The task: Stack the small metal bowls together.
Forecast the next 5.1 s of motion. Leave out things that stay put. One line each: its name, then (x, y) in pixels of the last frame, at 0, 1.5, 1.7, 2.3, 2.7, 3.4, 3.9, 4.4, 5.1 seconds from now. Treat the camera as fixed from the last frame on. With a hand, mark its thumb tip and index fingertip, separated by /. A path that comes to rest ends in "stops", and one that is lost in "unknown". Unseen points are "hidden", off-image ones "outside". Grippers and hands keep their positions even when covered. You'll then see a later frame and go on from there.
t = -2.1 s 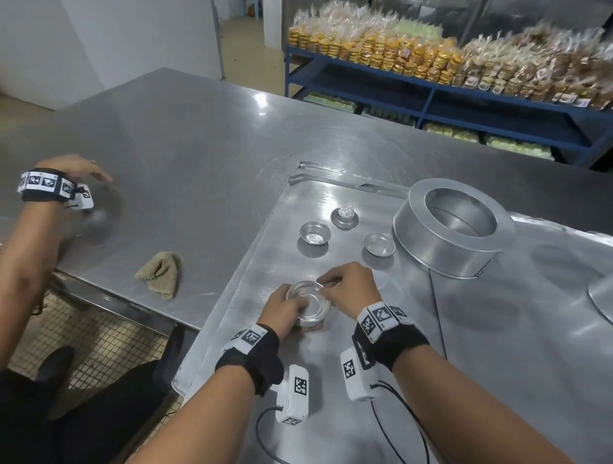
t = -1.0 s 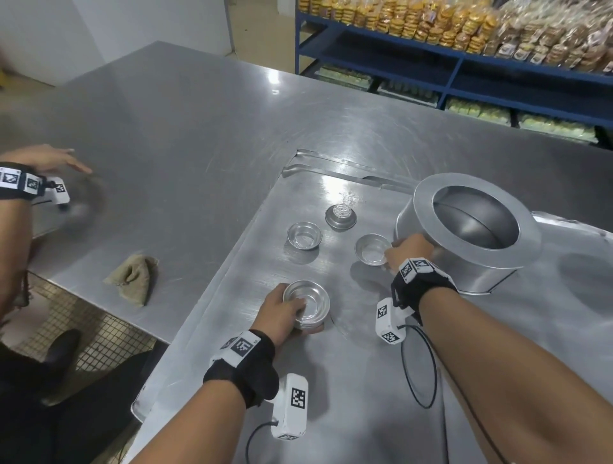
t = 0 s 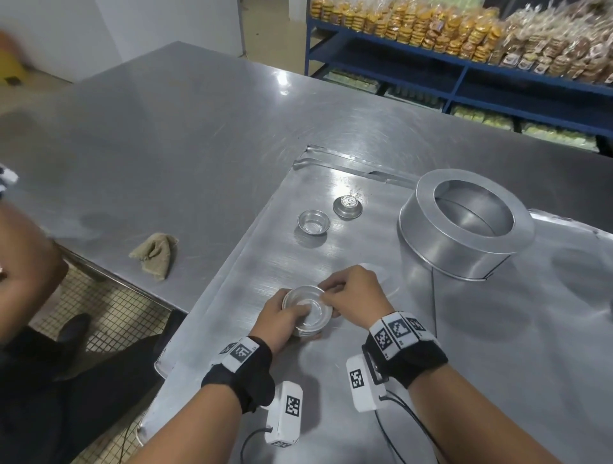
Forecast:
stack of small metal bowls: (308, 314) (283, 306) (295, 306) (311, 303) (308, 288) (305, 277) (300, 282) (300, 287) (338, 321)
small metal bowl: (313, 224) (294, 256) (298, 279) (310, 297) hidden hidden hidden hidden hidden
small metal bowl: (348, 207) (348, 207) (348, 207) (348, 207) (348, 207) (345, 208) (337, 207) (333, 210) (342, 306)
left hand: (310, 312)/(308, 301) (276, 278)/(283, 289) (281, 268)/(300, 279) (310, 292)/(311, 286) (307, 282)/(306, 276) (304, 275)/(304, 272) (299, 277)/(299, 275) (298, 282)/(299, 279) (339, 295)/(340, 300)
right hand: (333, 296)/(319, 291) (314, 252)/(306, 244) (320, 269)/(309, 261) (327, 290)/(321, 280) (329, 242)/(335, 245) (344, 217)/(354, 205) (334, 217)/(344, 204) (323, 221)/(338, 194) (332, 329)/(357, 296)

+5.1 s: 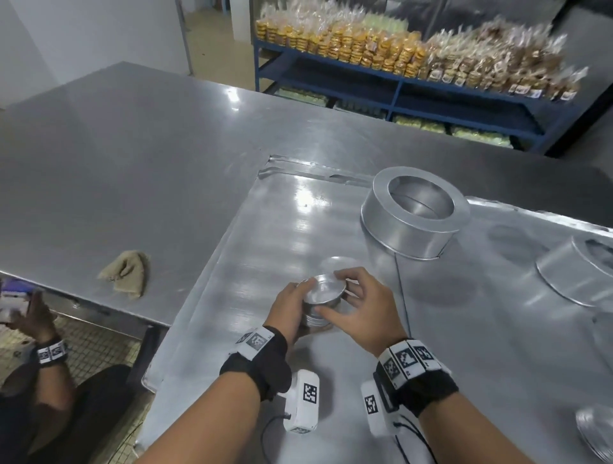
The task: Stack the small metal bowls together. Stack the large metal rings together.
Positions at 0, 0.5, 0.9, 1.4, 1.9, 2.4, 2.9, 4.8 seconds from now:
stack of small metal bowls: (321, 306) (368, 322) (441, 360) (488, 404) (491, 405) (493, 412) (498, 414) hidden
small metal bowl: (324, 289) (390, 330) hidden hidden hidden hidden hidden hidden
stack of small metal bowls: (597, 430) (597, 430) (597, 430) (597, 430) (597, 430) (581, 432) (584, 427) (496, 189)
left hand: (320, 281)/(320, 288) (378, 328)/(384, 314) (486, 386)/(480, 369) (546, 441)/(536, 425) (544, 438)/(549, 418) (526, 422)/(534, 416) (532, 419)/(531, 414) unknown
right hand: (318, 311)/(336, 279) (387, 364)/(399, 313) (500, 389)/(502, 380) (566, 442)/(554, 422) (567, 443)/(565, 433) outside outside (503, 191)/(501, 190)

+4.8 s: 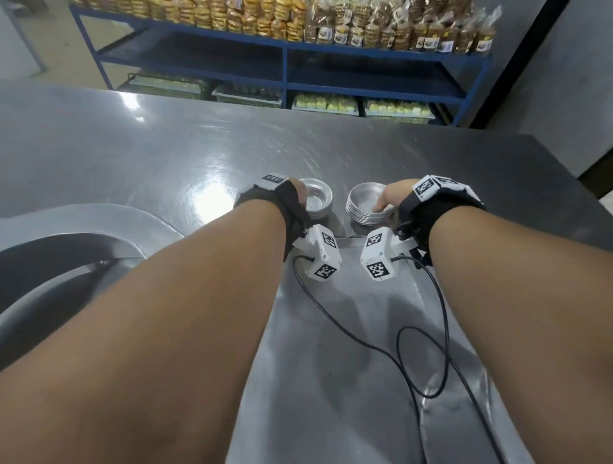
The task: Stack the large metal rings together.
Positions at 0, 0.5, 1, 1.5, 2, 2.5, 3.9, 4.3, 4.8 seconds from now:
large metal ring pan: (72, 268) (72, 268) (72, 268) (69, 357) (36, 354) hidden hidden hidden outside
right hand: (373, 211)/(377, 202) (380, 198)/(392, 189) (309, 190)/(323, 192) (166, 269)/(192, 264) (103, 345)/(190, 296) unknown

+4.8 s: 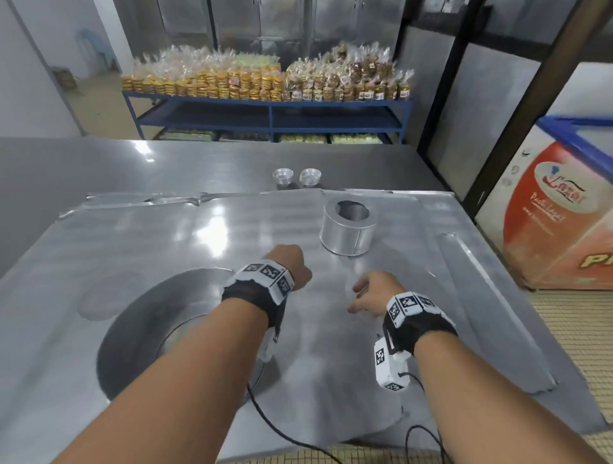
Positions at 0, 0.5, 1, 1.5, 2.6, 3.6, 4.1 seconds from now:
large metal ring pan: (168, 335) (168, 335) (168, 335) (168, 335) (168, 335) (168, 335) (203, 344)
large flat metal disc: (393, 277) (401, 302) (406, 301) (402, 302) (292, 264) (181, 336) (174, 360)
left hand: (303, 271)/(295, 271) (373, 297)/(345, 282) (389, 300)/(353, 285) (391, 299)/(346, 279) (266, 249)/(233, 229) (137, 321)/(119, 325) (108, 332)/(109, 336)
right hand: (343, 313)/(354, 296) (424, 307)/(446, 298) (432, 300)/(455, 297) (421, 300)/(443, 297) (333, 246)/(351, 238) (231, 316)/(251, 305) (250, 334)/(256, 326)

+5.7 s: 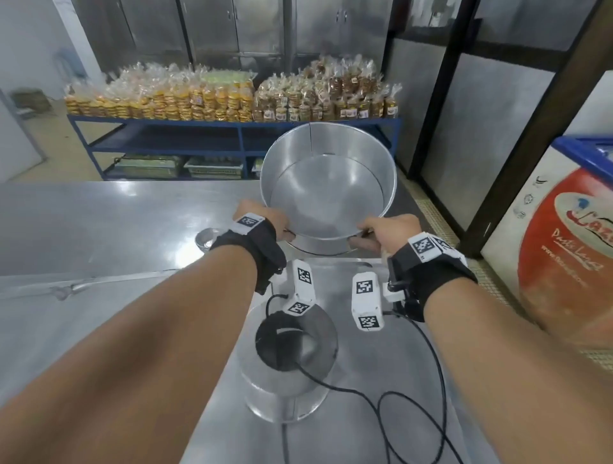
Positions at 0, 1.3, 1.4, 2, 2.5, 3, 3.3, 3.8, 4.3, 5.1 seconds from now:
large metal ring pan: (328, 188) (318, 218) stops
large flat metal disc: (327, 195) (321, 220) (320, 218) (311, 219) hidden hidden hidden hidden hidden hidden
smaller metal ring pan: (288, 362) (288, 362) (288, 362) (287, 357) (264, 377) outside outside outside outside outside

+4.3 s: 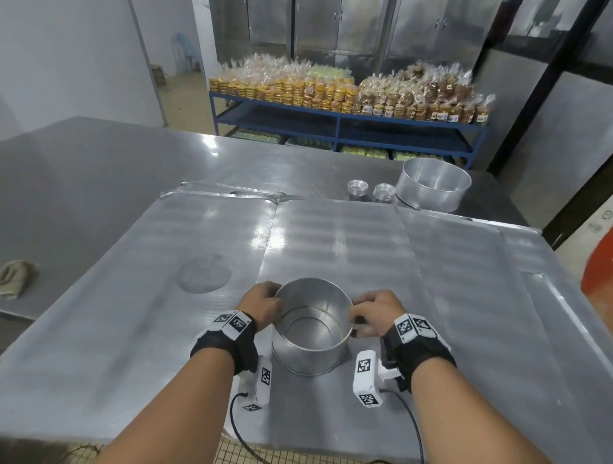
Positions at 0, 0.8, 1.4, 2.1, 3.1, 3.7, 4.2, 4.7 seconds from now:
smaller metal ring pan: (312, 325) (305, 303) (305, 299) (295, 294) (296, 290) (333, 277) (405, 259) (484, 217)
small flat metal disc: (203, 273) (209, 271) (217, 272) (270, 224) (293, 290) (333, 280) (409, 256) (498, 211)
left hand: (278, 306)/(293, 298) (222, 281)/(198, 265) (223, 281)/(197, 252) (254, 214)/(251, 199) (275, 261)/(283, 245) (305, 263)/(308, 267) (374, 255)/(382, 258) (469, 218)/(478, 215)
right hand: (354, 326)/(349, 314) (324, 291)/(323, 282) (319, 285)/(321, 278) (313, 287)/(313, 279) (325, 285)/(328, 281) (370, 284)/(371, 270) (446, 265)/(448, 255) (522, 231)/(532, 217)

